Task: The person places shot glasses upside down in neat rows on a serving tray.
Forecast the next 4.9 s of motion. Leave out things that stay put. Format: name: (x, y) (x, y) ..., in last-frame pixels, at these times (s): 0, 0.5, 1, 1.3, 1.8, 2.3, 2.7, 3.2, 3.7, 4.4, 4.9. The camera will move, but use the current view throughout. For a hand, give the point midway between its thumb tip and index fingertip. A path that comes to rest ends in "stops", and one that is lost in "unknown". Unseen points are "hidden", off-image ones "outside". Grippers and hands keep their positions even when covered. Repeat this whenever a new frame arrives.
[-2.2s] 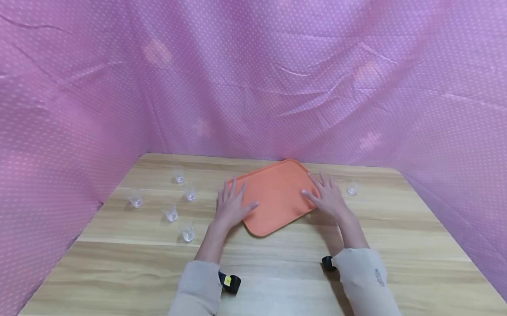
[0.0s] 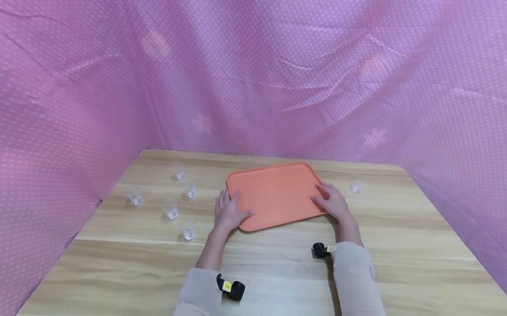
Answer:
left hand: (243, 201) (239, 198) (234, 195) stops

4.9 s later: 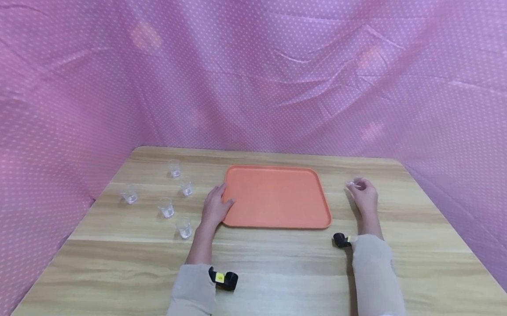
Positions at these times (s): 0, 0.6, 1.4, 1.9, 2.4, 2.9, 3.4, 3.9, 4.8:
clear shot glass: (352, 183) (347, 185) (325, 180) (317, 179) (319, 175) (319, 178) (317, 186) stops
right hand: (347, 182) (340, 185) (320, 179) (313, 181) (317, 178) (318, 177) (314, 180) stops

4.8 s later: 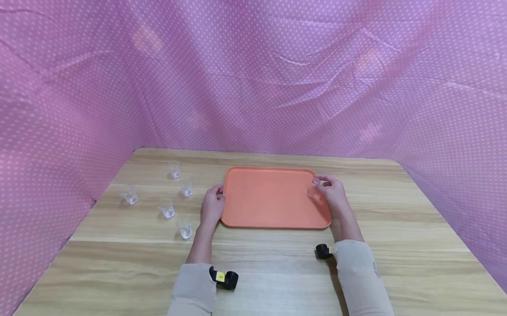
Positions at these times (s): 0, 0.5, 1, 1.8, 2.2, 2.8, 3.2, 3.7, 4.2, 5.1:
left hand: (221, 190) (220, 189) (220, 190) (224, 169) (190, 186) (180, 213) (183, 227) (183, 233) (185, 234) (190, 230)
right hand: (310, 179) (321, 182) (318, 188) stops

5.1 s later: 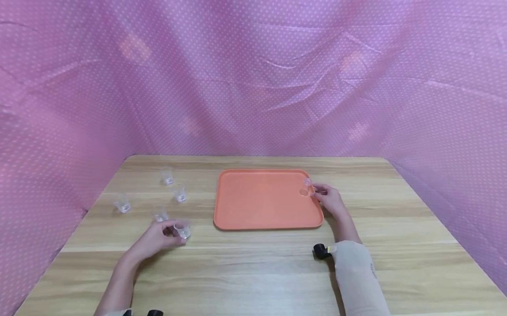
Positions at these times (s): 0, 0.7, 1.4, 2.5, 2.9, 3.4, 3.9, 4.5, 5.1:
clear shot glass: (183, 230) (213, 203) (239, 189) (274, 184) (278, 180) (281, 177) (284, 180) (285, 183) (292, 185)
left hand: (183, 234) (213, 206) (237, 194) (271, 186) (274, 183) (276, 180) (278, 177) (283, 174) (292, 177)

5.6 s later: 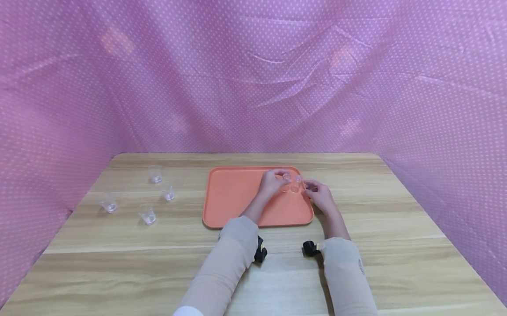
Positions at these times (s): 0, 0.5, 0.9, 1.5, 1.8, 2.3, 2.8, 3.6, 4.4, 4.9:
left hand: (285, 176) (286, 175) (272, 163) (200, 163) (166, 175) (133, 198) (136, 212) (142, 221) (144, 219) (150, 219)

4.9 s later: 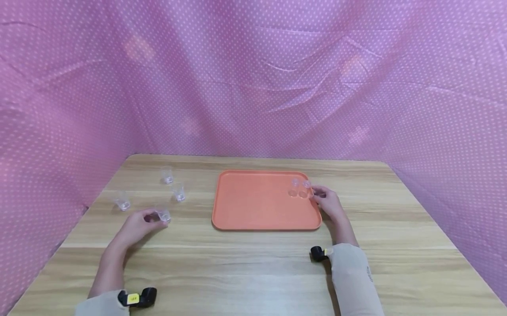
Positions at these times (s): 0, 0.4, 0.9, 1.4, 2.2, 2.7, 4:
clear shot glass: (163, 215) (175, 206) (194, 192) (222, 181) (254, 175) (265, 175) (280, 184)
left hand: (163, 217) (173, 213) (194, 196) (220, 186) (251, 177) (259, 180) (280, 177)

